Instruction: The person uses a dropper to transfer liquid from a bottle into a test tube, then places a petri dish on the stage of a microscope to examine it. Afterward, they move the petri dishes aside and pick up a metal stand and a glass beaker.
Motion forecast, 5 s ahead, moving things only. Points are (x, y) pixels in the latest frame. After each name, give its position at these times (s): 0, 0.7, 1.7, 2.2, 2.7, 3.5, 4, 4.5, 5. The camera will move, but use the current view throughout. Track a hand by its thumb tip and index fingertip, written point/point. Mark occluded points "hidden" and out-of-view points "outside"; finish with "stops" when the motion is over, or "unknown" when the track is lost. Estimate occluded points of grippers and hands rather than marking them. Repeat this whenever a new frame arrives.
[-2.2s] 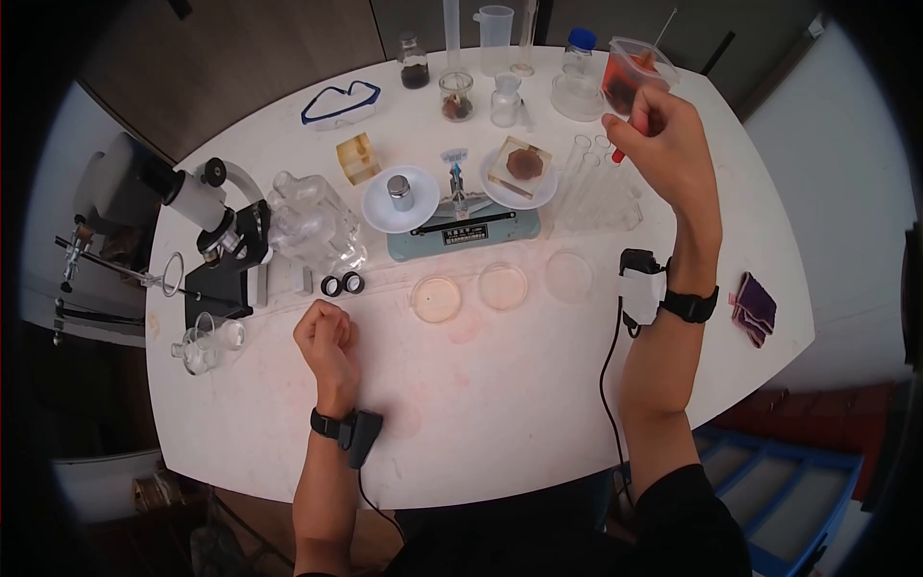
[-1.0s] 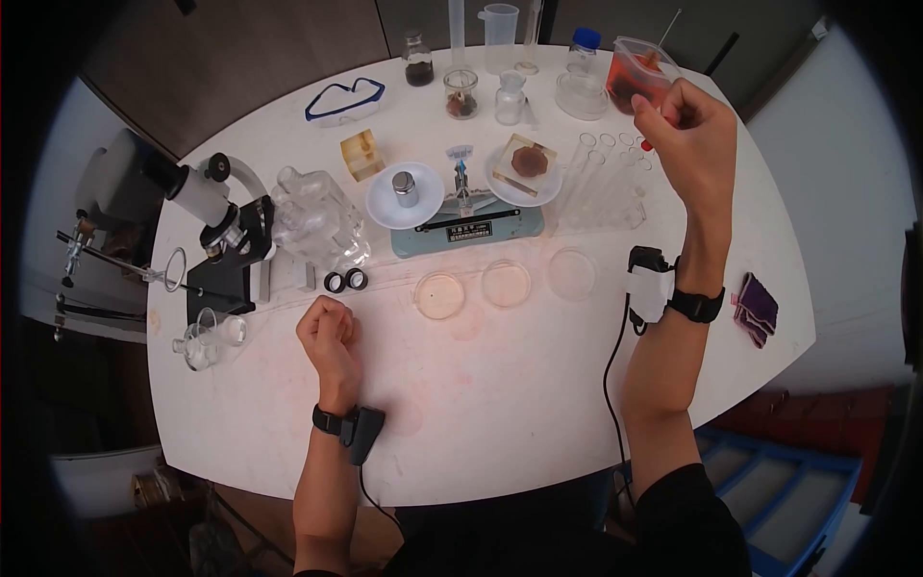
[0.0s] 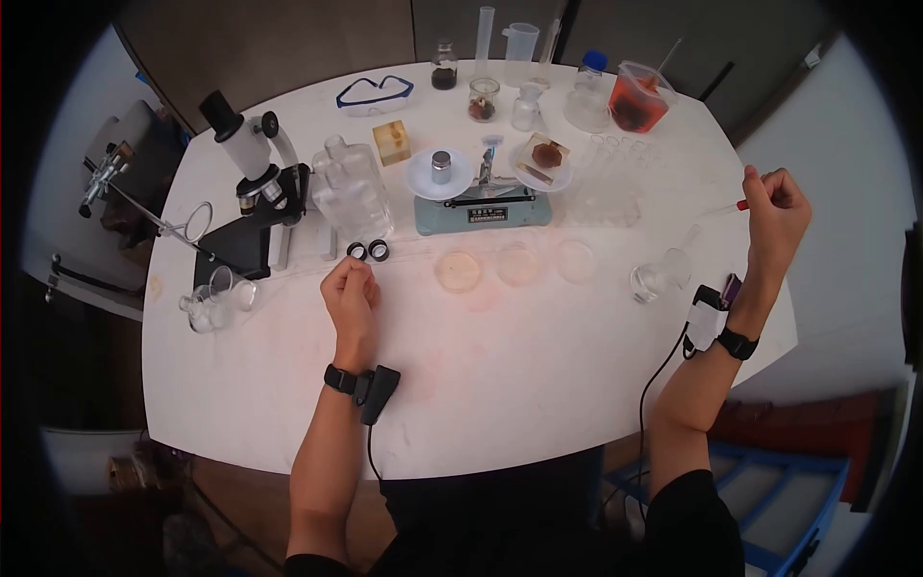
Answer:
glass dropper with red bulb: (725, 209) (693, 259) (665, 263) stops
clear plastic pipette: (688, 239) (688, 239) hidden hidden (699, 256) (706, 253) (709, 250) (711, 251) (721, 237)
right hand: (750, 165)/(765, 202) (707, 221)/(725, 248) (676, 220)/(700, 251) (698, 222)/(715, 248) (708, 205)/(735, 245) (717, 207)/(740, 246) (723, 205)/(745, 249) (724, 206)/(745, 253) unknown

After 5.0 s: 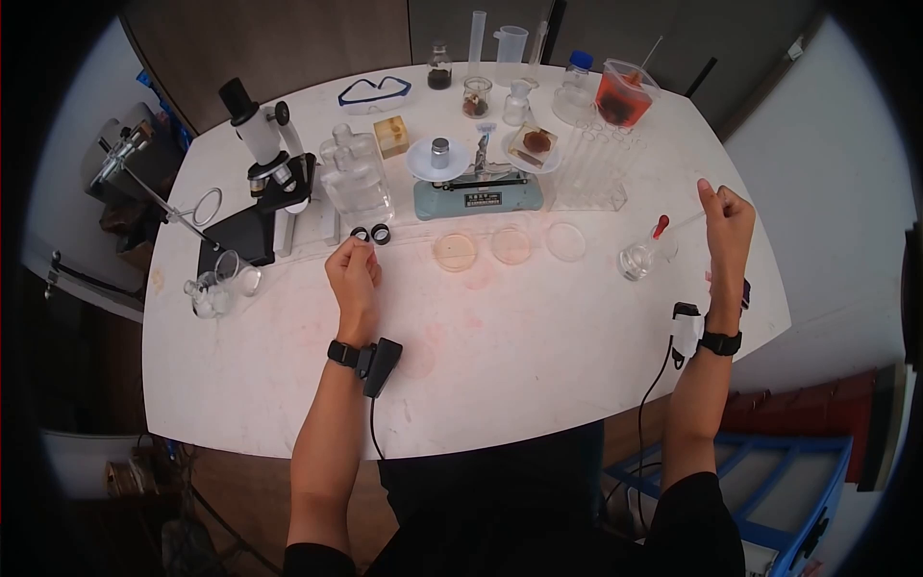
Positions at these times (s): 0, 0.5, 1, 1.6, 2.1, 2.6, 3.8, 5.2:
clear plastic pipette: (695, 204) (704, 185) (389, 72) (337, 94) (341, 117) (341, 132) (359, 102) (475, 61)

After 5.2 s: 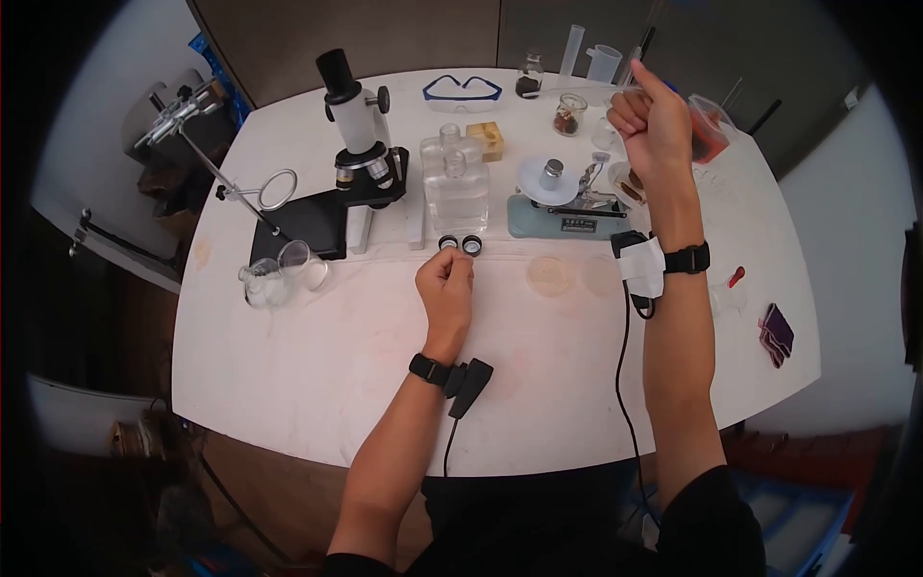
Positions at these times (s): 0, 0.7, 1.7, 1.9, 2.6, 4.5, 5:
clear plastic pipette: (613, 91) (765, 171) (764, 180) stops
right hand: (635, 63)/(651, 97) (800, 169)/(798, 206) (796, 171)/(799, 205) (793, 167)/(796, 201) (788, 165)/(791, 198) stops

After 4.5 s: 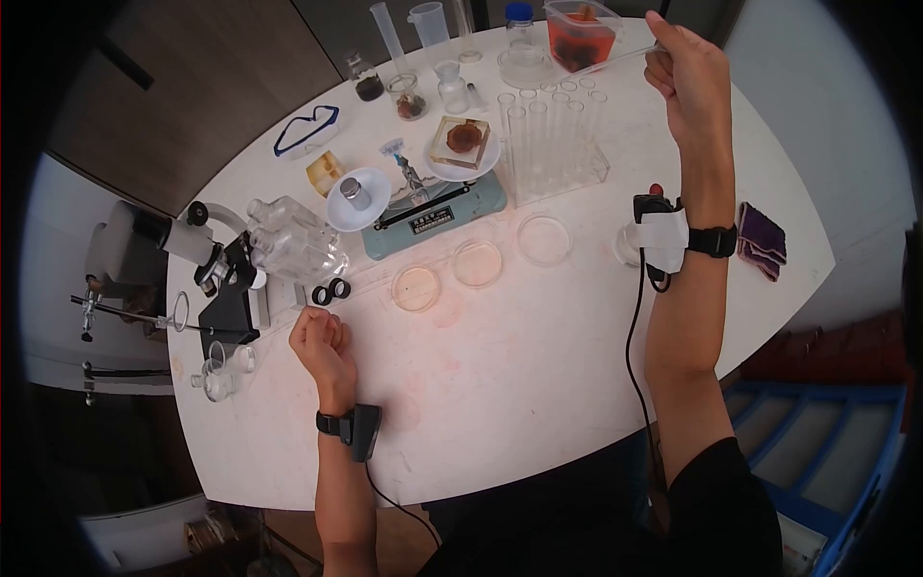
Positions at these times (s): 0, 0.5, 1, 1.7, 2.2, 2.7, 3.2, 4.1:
clear plastic pipette: (623, 56) (623, 56) (623, 56) (624, 56) (624, 56) (625, 56) (625, 56) (591, 71)

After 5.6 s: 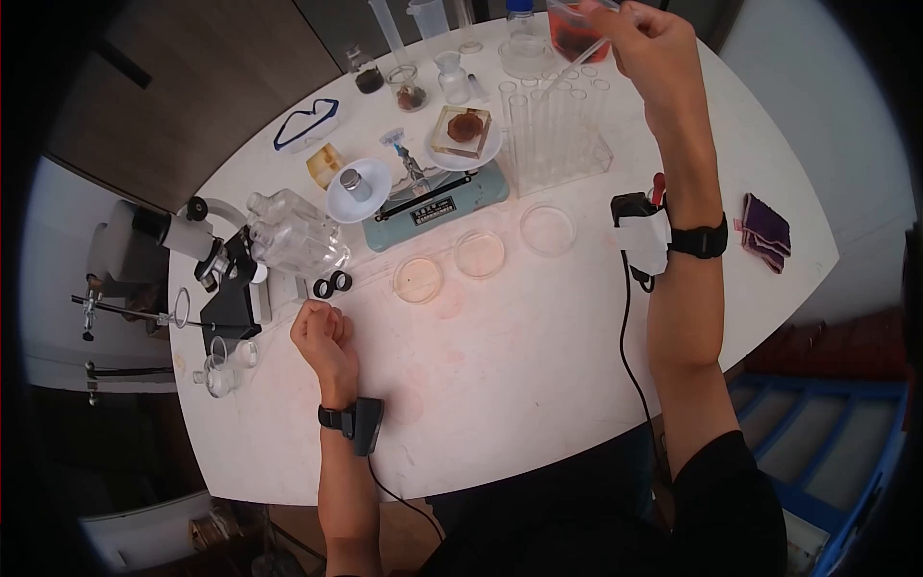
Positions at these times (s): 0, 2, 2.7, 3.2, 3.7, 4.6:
clear plastic pipette: (580, 59) (558, 71) (557, 77) (560, 72) (544, 78) (529, 94)
right hand: (594, 6)/(616, 47) (560, 34)/(593, 62) (558, 39)/(597, 66) (562, 30)/(597, 50) (544, 35)/(570, 51) (522, 53)/(524, 50)

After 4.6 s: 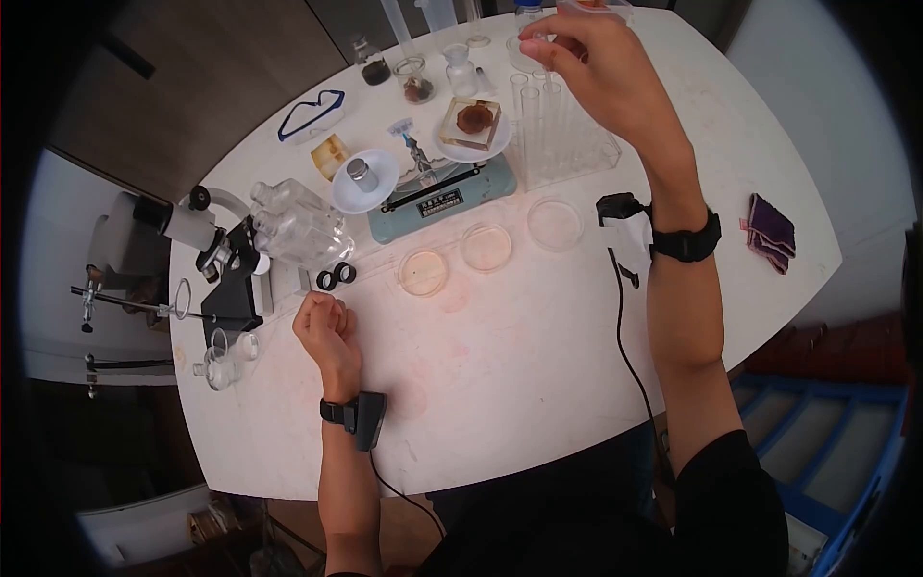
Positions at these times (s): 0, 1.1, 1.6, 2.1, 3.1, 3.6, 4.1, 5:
clear plastic pipette: (542, 87) (542, 92) (541, 90) (545, 83) (582, 53) stops
right hand: (536, 45)/(538, 43) (531, 62)/(540, 60) (529, 61)/(544, 60) (544, 55)/(557, 54) outside outside outside/(601, 2) outside

